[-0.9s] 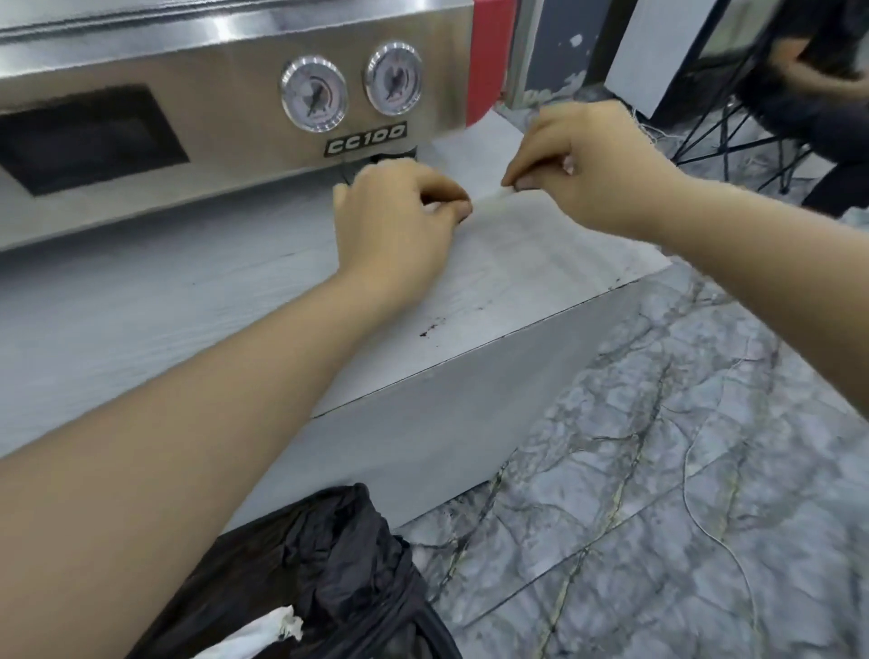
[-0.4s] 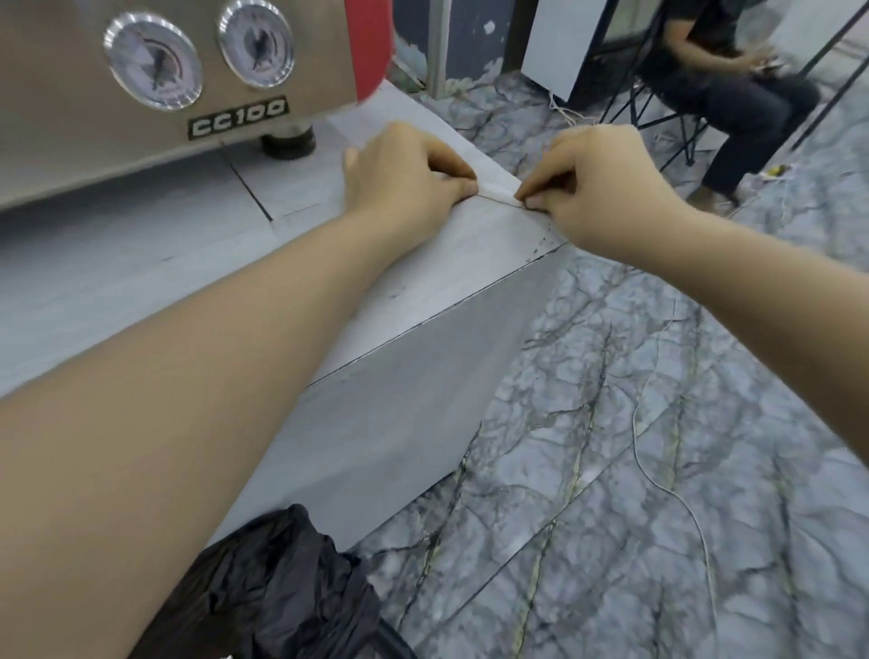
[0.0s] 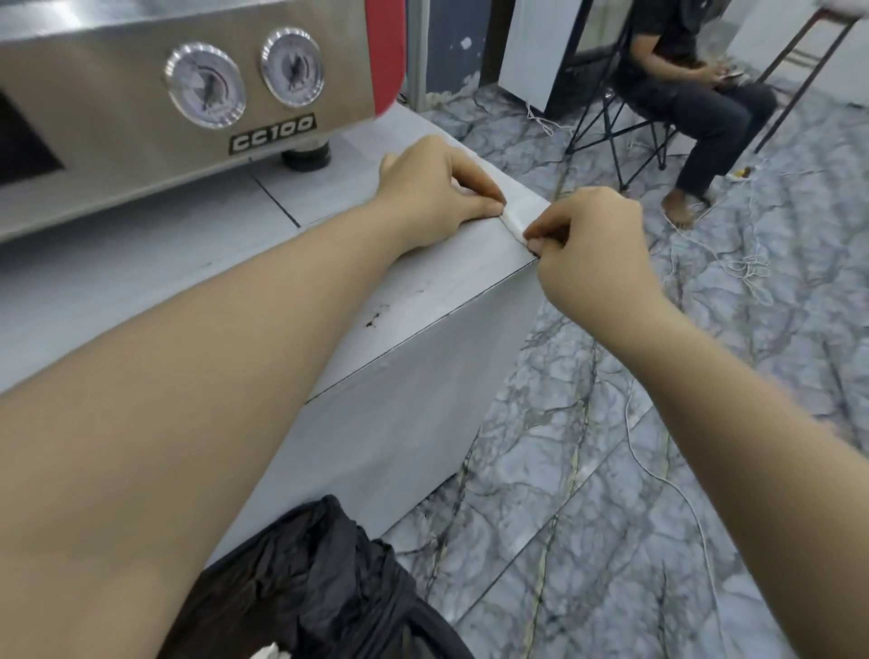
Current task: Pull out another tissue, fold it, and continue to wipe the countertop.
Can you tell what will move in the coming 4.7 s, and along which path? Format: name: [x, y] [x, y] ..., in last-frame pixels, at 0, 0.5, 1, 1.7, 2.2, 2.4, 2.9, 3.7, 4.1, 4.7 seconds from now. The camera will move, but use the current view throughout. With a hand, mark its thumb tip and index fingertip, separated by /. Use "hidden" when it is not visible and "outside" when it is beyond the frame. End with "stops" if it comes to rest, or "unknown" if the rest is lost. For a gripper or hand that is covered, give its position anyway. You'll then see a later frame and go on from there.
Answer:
folded white tissue: [515, 227] [416, 279] [227, 376] outside outside outside outside [160, 278] [192, 405] [312, 294]
left hand: [502, 196]/[501, 195] [408, 246]/[408, 235] [216, 338]/[225, 325] outside outside outside outside [103, 273]/[117, 279] [138, 411]/[142, 410] [274, 278]/[271, 273]
right hand: [555, 242]/[538, 243] [448, 296]/[425, 295] [277, 404]/[242, 399] outside outside outside outside [223, 252]/[196, 262] [273, 364]/[237, 379] [374, 293]/[351, 296]

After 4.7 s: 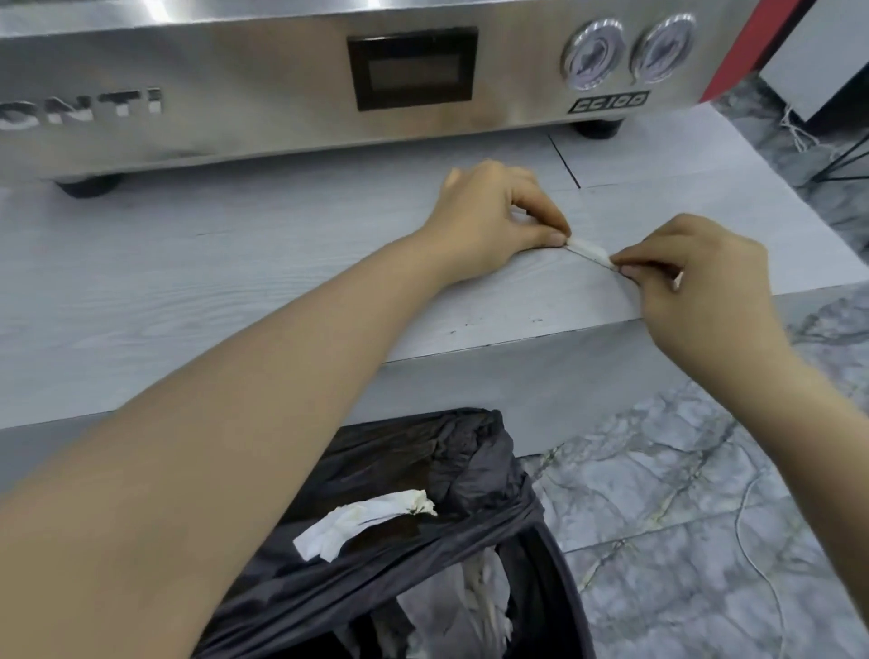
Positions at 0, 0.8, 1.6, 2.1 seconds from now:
folded white tissue: [589, 251] [348, 330] [232, 495] [334, 497]
left hand: [570, 229]/[567, 223] [325, 297]/[340, 285] [191, 501]/[194, 496] [334, 535]/[331, 500]
right hand: [642, 269]/[620, 264] [402, 358]/[370, 339] [290, 494]/[259, 490] [343, 526]/[334, 504]

